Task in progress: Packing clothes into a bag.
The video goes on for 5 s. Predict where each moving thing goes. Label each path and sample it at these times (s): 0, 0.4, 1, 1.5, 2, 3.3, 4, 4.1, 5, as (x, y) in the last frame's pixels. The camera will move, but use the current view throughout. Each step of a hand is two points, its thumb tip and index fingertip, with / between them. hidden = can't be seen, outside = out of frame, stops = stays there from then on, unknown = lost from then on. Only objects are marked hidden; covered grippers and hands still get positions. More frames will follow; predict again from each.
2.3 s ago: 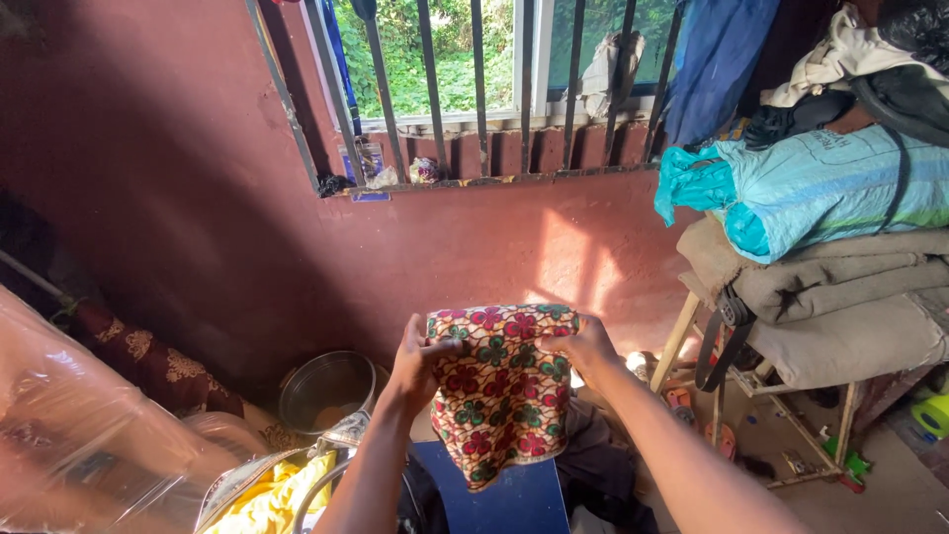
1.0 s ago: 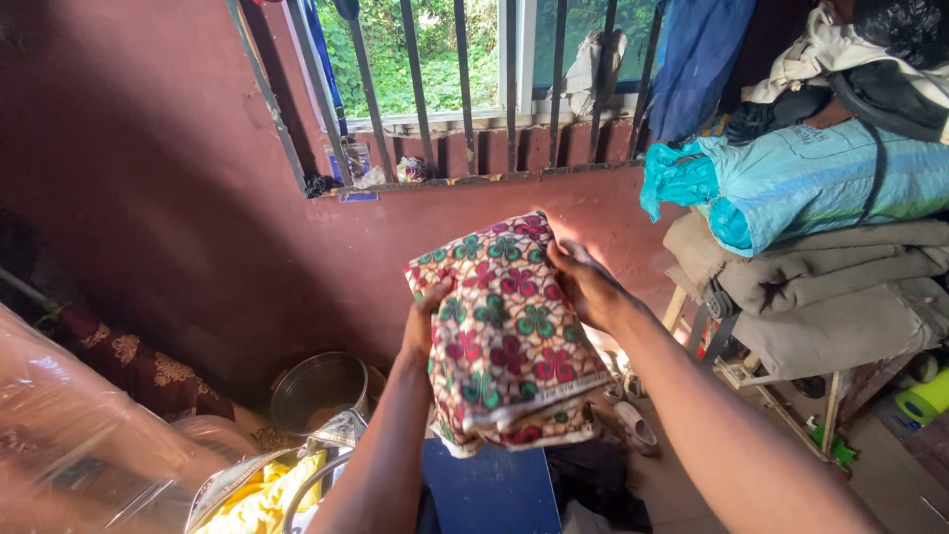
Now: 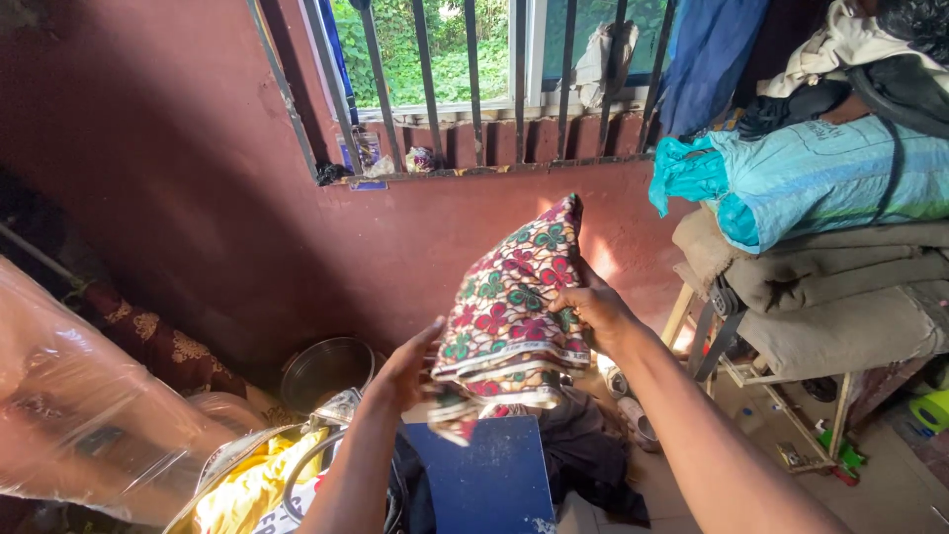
floral patterned cloth: (512, 319) (504, 312) (505, 332) (345, 420) (204, 525) (348, 461) (349, 477) (345, 477) (315, 509)
dark blue travel bag: (304, 475) (304, 475) (304, 475) (304, 475) outside outside stops
left hand: (441, 321)/(457, 343) (454, 320)/(479, 322) (460, 311)/(480, 310) (266, 423)/(300, 407) outside/(160, 505) (321, 501)/(275, 473) (345, 500)/(333, 469) (345, 504)/(333, 470) outside/(326, 523)
right hand: (557, 304)/(545, 260) (555, 321)/(540, 267) (557, 321)/(546, 297) (404, 396)/(413, 382) (325, 458)/(327, 462) (326, 507)/(345, 453) (363, 511)/(380, 456) (355, 533)/(369, 479) outside/(376, 523)

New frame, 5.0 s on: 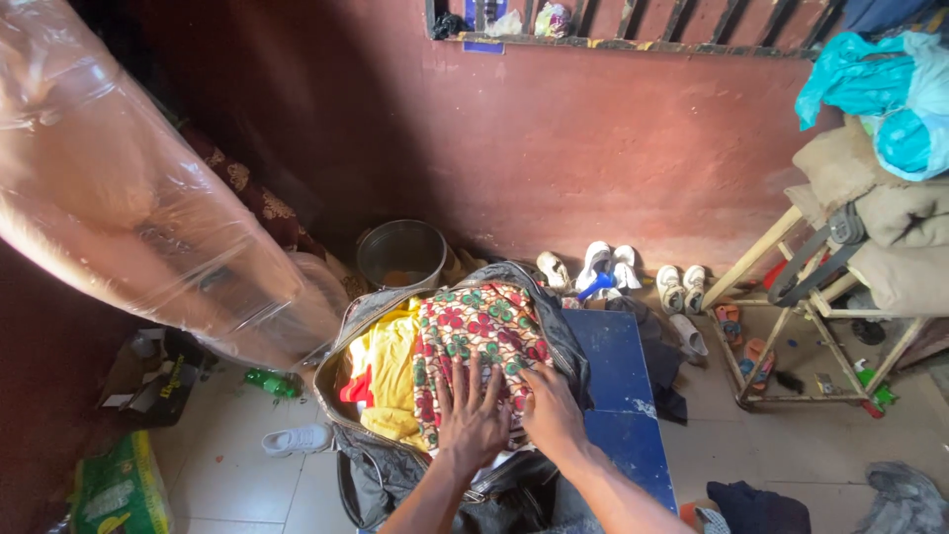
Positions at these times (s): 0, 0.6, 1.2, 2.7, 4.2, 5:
floral patterned cloth: (477, 349) (465, 347) (452, 366) (474, 353) (432, 314) (432, 314)
dark blue travel bag: (452, 398) (444, 395) (435, 377) (437, 313) stops
left hand: (510, 402)/(496, 359) (514, 385)/(504, 359) (511, 346)/(508, 309) (484, 360)/(448, 332) (595, 235)/(620, 232) (624, 179)/(646, 185)
right hand: (530, 402)/(529, 368) (522, 332)/(521, 300) (518, 292)/(523, 280) (493, 362)/(515, 327) (785, 249)/(735, 248) (854, 234)/(813, 228)

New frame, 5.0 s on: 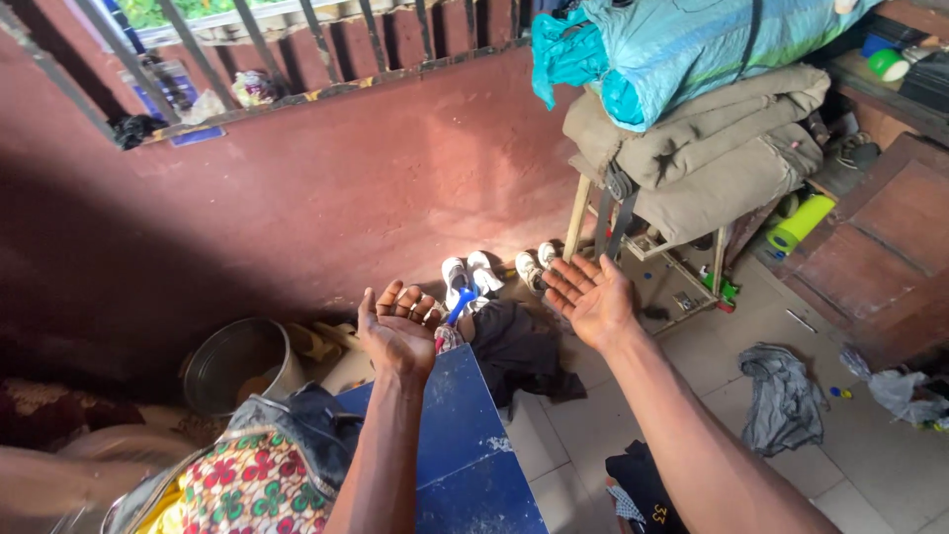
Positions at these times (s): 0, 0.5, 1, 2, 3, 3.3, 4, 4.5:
left hand: (367, 292)/(396, 286) (393, 253)/(416, 245) (382, 268)/(401, 259) (455, 239)/(472, 235) (470, 260)/(484, 256) (464, 260)/(477, 254) (464, 266)/(477, 261) (471, 286)/(482, 280)
right hand: (605, 256)/(574, 257) (582, 227)/(559, 236) (539, 212)/(518, 223) (601, 216)/(583, 226) (574, 233)/(557, 246) (563, 227)/(548, 239) (545, 237)/(531, 247) (534, 264)/(519, 272)

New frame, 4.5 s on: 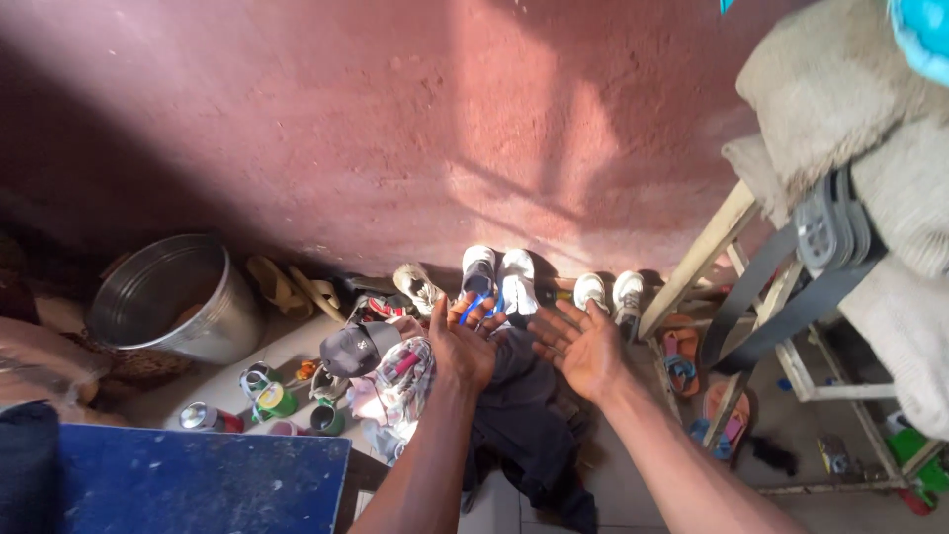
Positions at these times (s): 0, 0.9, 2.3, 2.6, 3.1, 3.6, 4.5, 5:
dark grey shirt: (522, 430) (522, 430) (17, 486) hidden hidden hidden outside outside
left hand: (441, 298)/(473, 294) (469, 346)/(477, 347) outside/(98, 12) unknown
right hand: (590, 302)/(558, 304) (554, 388)/(560, 393) outside unknown

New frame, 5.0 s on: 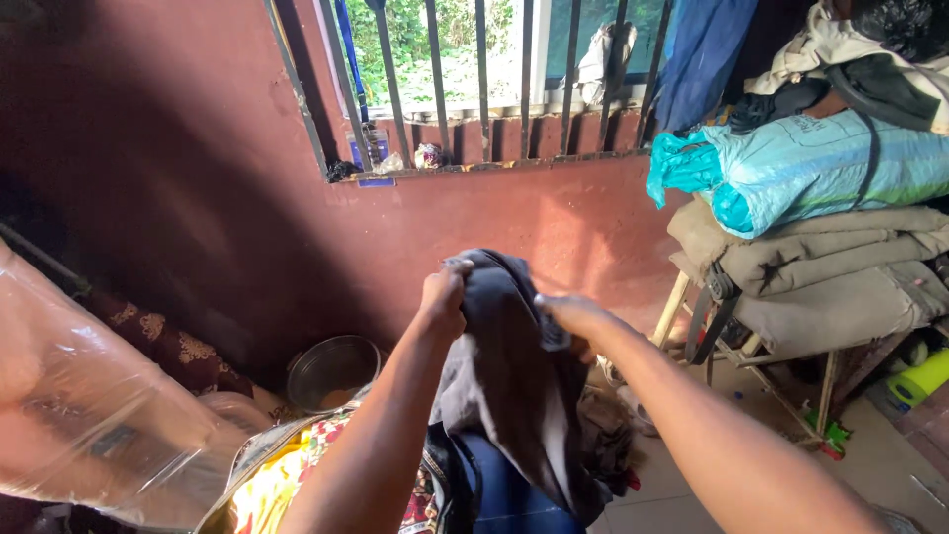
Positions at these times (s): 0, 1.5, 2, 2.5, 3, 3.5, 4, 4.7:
dark grey shirt: (512, 378) (555, 373) (558, 374) (570, 364) (570, 351) (553, 389) (539, 360) (530, 384)
left hand: (476, 266)/(482, 272) (507, 364)/(520, 366) (540, 319)/(505, 275) (561, 294)/(550, 256) (516, 282)/(507, 273) (517, 247)/(511, 243) (491, 268)/(482, 275) (510, 296)/(497, 311)
right hand: (539, 291)/(548, 291) (550, 219)/(549, 269) (549, 229)/(560, 236) (563, 196)/(558, 218) (586, 197)/(585, 213) (524, 262)/(529, 236) (550, 243)/(548, 253) (551, 255)/(554, 261)

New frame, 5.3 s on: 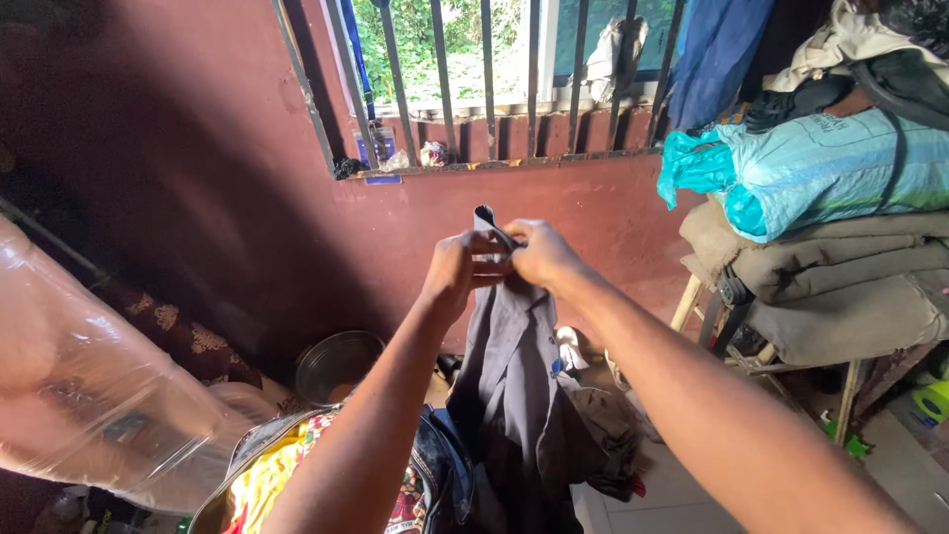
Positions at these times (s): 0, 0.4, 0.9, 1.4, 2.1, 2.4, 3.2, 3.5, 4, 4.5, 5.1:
dark grey shirt: (512, 378) (515, 306) (494, 275) (502, 298) (522, 376) (489, 381) (484, 372) (476, 364) (520, 363) (481, 353) (491, 376)
left hand: (480, 236)/(501, 236) (520, 344)/(476, 274) (458, 282)/(417, 245) (468, 389)/(459, 358) (490, 344)/(503, 327) (492, 347)/(508, 341) (391, 369)/(392, 373) (401, 282)/(439, 281) (500, 334)/(504, 313) (462, 316)/(469, 298) (385, 287)/(391, 306)
right hand: (505, 262)/(497, 243) (526, 156)/(518, 122) (517, 130)/(503, 120) (512, 123)/(502, 112) (473, 219)/(490, 184) (507, 324)/(507, 310) (503, 324)/(489, 313) (488, 296)/(472, 284) (506, 264)/(497, 265) (495, 365)/(483, 344) (500, 352)/(490, 337)

